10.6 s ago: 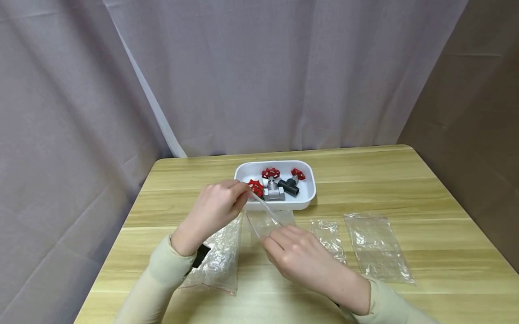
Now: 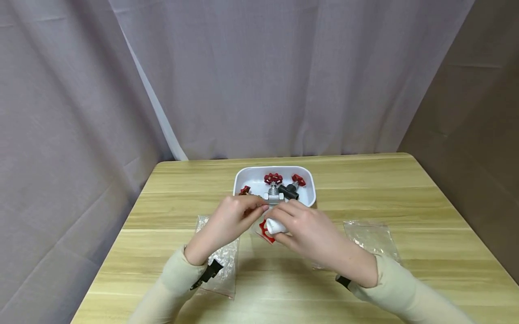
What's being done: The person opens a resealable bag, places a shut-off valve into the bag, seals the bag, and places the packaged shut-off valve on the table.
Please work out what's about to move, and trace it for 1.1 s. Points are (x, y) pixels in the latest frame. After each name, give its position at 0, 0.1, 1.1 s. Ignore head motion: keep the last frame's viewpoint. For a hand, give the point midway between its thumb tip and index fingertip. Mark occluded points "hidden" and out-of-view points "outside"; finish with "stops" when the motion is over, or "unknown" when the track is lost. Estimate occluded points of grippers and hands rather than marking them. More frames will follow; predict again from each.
left hand: (277, 208) (278, 207) (290, 207)

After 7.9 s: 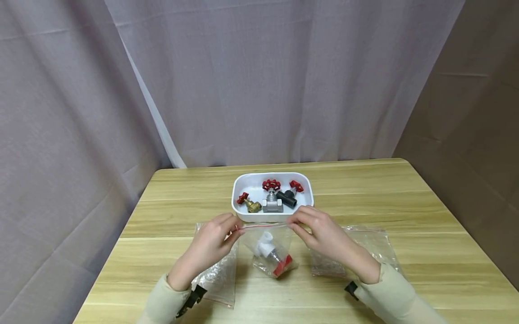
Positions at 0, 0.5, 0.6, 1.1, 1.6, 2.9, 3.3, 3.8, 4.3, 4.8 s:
clear resealable bag with red zip line: (270, 251) (274, 259) stops
white shut-off valve with red handwheel: (273, 256) (278, 263) stops
left hand: (252, 231) (271, 234) (279, 236) (286, 237) (286, 239) (274, 241) (271, 241) (268, 240) (263, 240) (260, 240)
right hand: (296, 225) (287, 236) (286, 237) (288, 235) (289, 238) (292, 237) (296, 237) (300, 236) (305, 235) (305, 235)

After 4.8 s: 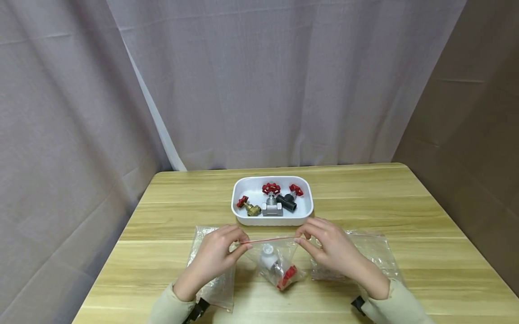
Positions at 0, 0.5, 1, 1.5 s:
clear resealable bag with red zip line: (277, 263) (276, 262) (276, 249) (276, 231)
white shut-off valve with red handwheel: (277, 267) (278, 267) (279, 259) (277, 240)
left hand: (259, 243) (256, 241) (258, 227) (258, 211)
right hand: (305, 238) (306, 236) (306, 219) (302, 201)

